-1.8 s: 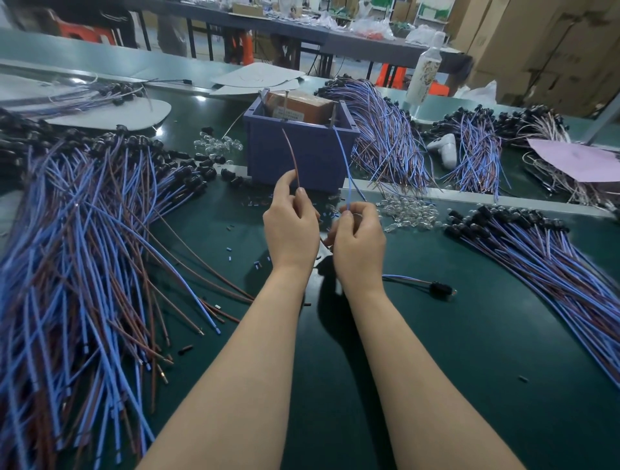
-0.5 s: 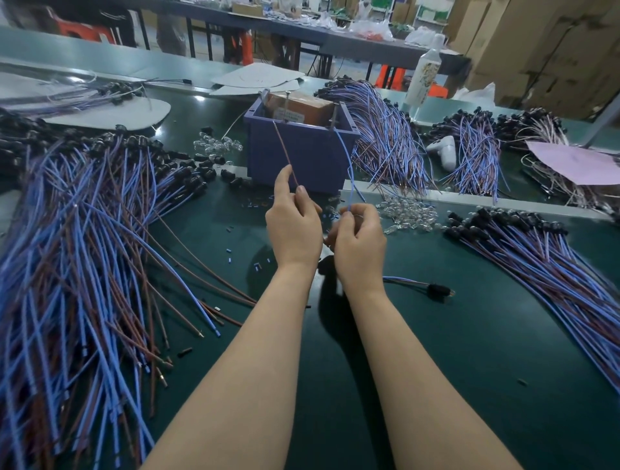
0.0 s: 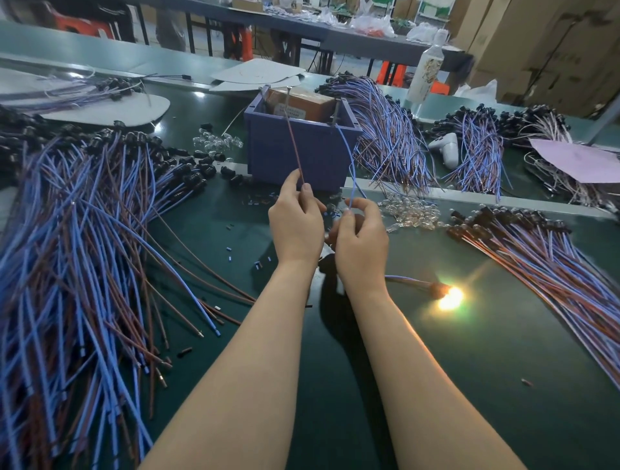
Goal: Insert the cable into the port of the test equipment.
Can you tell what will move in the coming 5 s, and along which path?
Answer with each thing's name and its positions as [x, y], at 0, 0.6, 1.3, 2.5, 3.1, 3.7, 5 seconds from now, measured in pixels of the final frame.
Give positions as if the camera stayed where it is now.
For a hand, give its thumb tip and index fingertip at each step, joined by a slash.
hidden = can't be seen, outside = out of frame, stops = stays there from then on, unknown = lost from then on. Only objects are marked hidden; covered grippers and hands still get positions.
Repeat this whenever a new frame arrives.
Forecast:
blue and brown cable with bulb socket: [393, 278] [393, 279] [394, 279] outside [597, 286] hidden hidden
left hand: [305, 182]/[298, 166] [303, 183]/[297, 168] [302, 183]/[296, 167] [535, 187]/[518, 181] [550, 265]/[545, 258] [393, 167]/[403, 155] [230, 143]/[245, 162]
right hand: [347, 212]/[343, 203] [346, 212]/[339, 203] [346, 212]/[340, 201] outside/[617, 180] [582, 290]/[574, 282] [408, 215]/[398, 208] [255, 133]/[245, 140]

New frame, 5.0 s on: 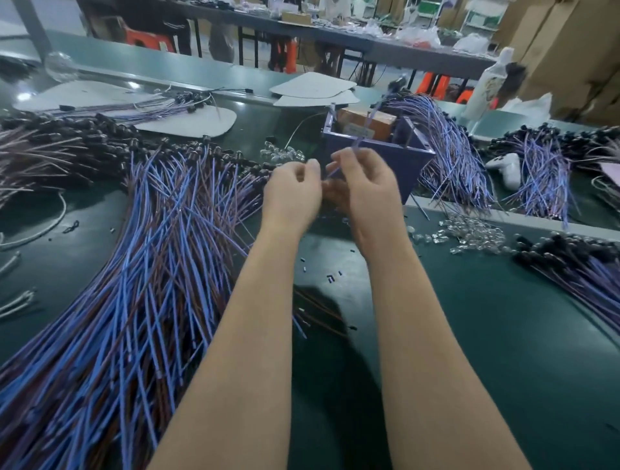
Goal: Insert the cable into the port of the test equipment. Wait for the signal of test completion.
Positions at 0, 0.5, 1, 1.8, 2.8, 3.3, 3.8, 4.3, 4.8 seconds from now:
blue and brown cable with bulb socket: [334, 172] [459, 212] [438, 227] [474, 292] [480, 298] [481, 301] [469, 285] [468, 297] [465, 300]
left hand: [314, 161]/[324, 179] [391, 193]/[388, 182] [384, 194]/[405, 205] [362, 202]/[373, 203] [339, 211]/[343, 204] [397, 222]/[414, 220] [358, 203]/[363, 201] [385, 213]/[393, 218] [403, 223]/[408, 221]
right hand: [341, 154]/[334, 160] [518, 228]/[516, 229] [469, 247]/[464, 249] [400, 237]/[392, 246] [418, 233]/[406, 238] [408, 231]/[403, 227] [403, 235]/[396, 236] [427, 230]/[420, 227] [431, 229]/[423, 216]

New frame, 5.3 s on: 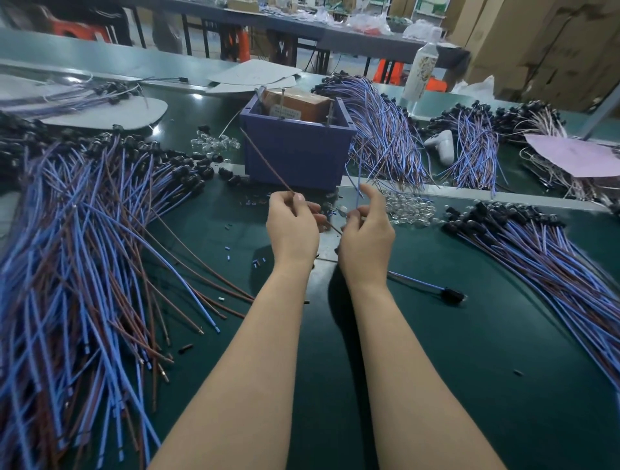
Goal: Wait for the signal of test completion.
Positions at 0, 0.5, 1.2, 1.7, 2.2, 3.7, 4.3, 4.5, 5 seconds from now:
blue and brown cable with bulb socket: [392, 274] [390, 276] [387, 275] [385, 275] [385, 276] [594, 220] [575, 274] hidden hidden
left hand: [294, 194]/[300, 197] [313, 195]/[298, 163] [305, 192]/[286, 162] [305, 192]/[287, 162] [304, 191]/[288, 160] [530, 207]/[551, 227] [536, 259]/[521, 249] [530, 251]/[528, 257] [265, 170]/[272, 155]
right hand: [357, 212]/[360, 185] [339, 217]/[339, 190] [334, 216]/[334, 189] [330, 216]/[329, 193] [329, 219]/[325, 196] outside/[614, 220] [566, 282]/[561, 280] [577, 276]/[569, 281] [297, 212]/[285, 207]

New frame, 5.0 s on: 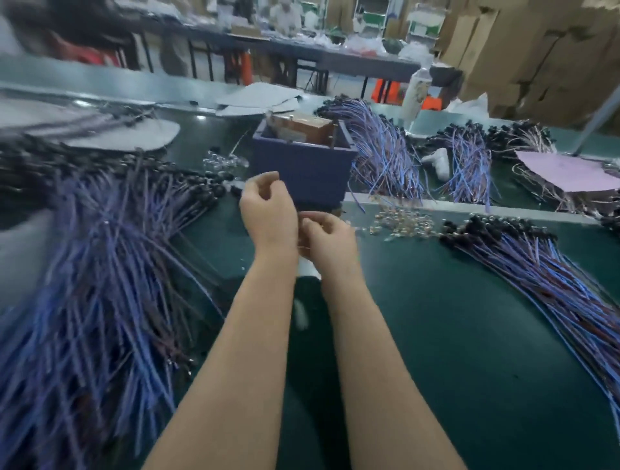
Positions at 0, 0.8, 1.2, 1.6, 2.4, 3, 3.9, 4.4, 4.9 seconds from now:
blue and brown cable with bulb socket: hidden [114, 180] [192, 179] [299, 257] [339, 259] [278, 288] [367, 216] [377, 223] [428, 229]
blue and brown cable with bulb socket: hidden hidden hidden [184, 240] [205, 250] stops
left hand: [275, 189]/[281, 176] [121, 180]/[111, 171] [155, 162]/[151, 153] [286, 176]/[290, 185] [339, 203]/[346, 210] [362, 237]/[371, 244] [338, 224]/[344, 227] [327, 223]/[330, 228] [307, 207]/[314, 214]
right hand: [304, 226]/[293, 222] [165, 217]/[171, 217] [202, 166]/[200, 174] [309, 208]/[302, 214] [358, 226]/[346, 227] [377, 209]/[365, 226] [391, 207]/[382, 212] [405, 210]/[397, 220] [411, 216]/[405, 223]

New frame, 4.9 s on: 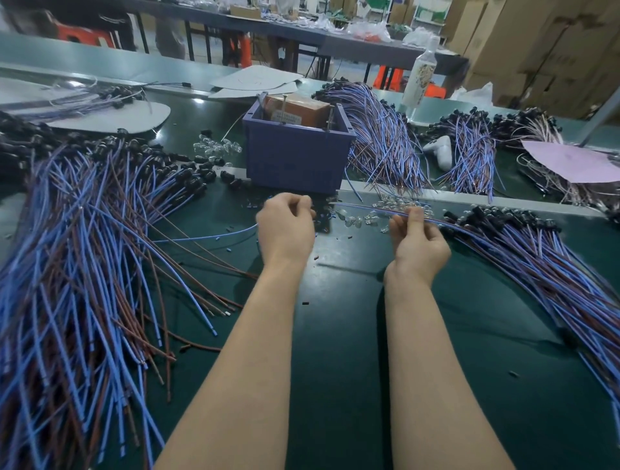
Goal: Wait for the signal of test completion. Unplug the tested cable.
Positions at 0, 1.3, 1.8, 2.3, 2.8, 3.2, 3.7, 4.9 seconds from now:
blue and brown cable with bulb socket: [431, 221] [384, 277] stops
right hand: [414, 206]/[407, 214] [320, 216]/[311, 221] [343, 213]/[343, 193] [333, 219]/[331, 197] [331, 221]/[328, 199] stops

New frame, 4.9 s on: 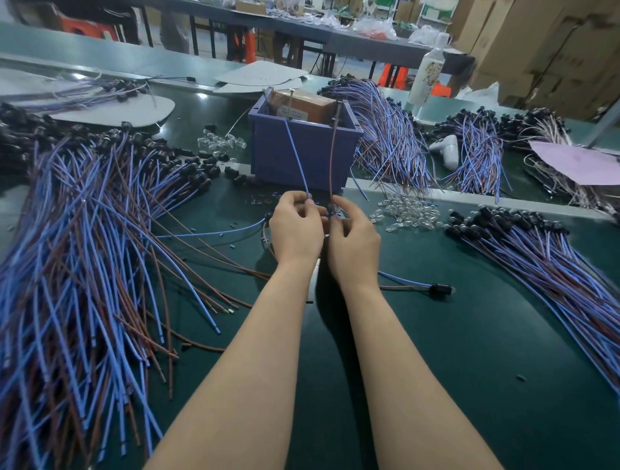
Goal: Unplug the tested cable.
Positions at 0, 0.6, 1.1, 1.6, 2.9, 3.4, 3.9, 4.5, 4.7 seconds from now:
blue and brown cable with bulb socket: [265, 238] [265, 238] [265, 238] [265, 238] [285, 238] [338, 223] [291, 294] stops
right hand: [337, 218]/[331, 198] [336, 219]/[330, 198] [334, 219]/[329, 198] [333, 220]/[327, 197] [315, 231]/[312, 232] [360, 196]/[359, 216] [356, 205]/[361, 229] [348, 218]/[339, 219] [354, 212]/[344, 212]

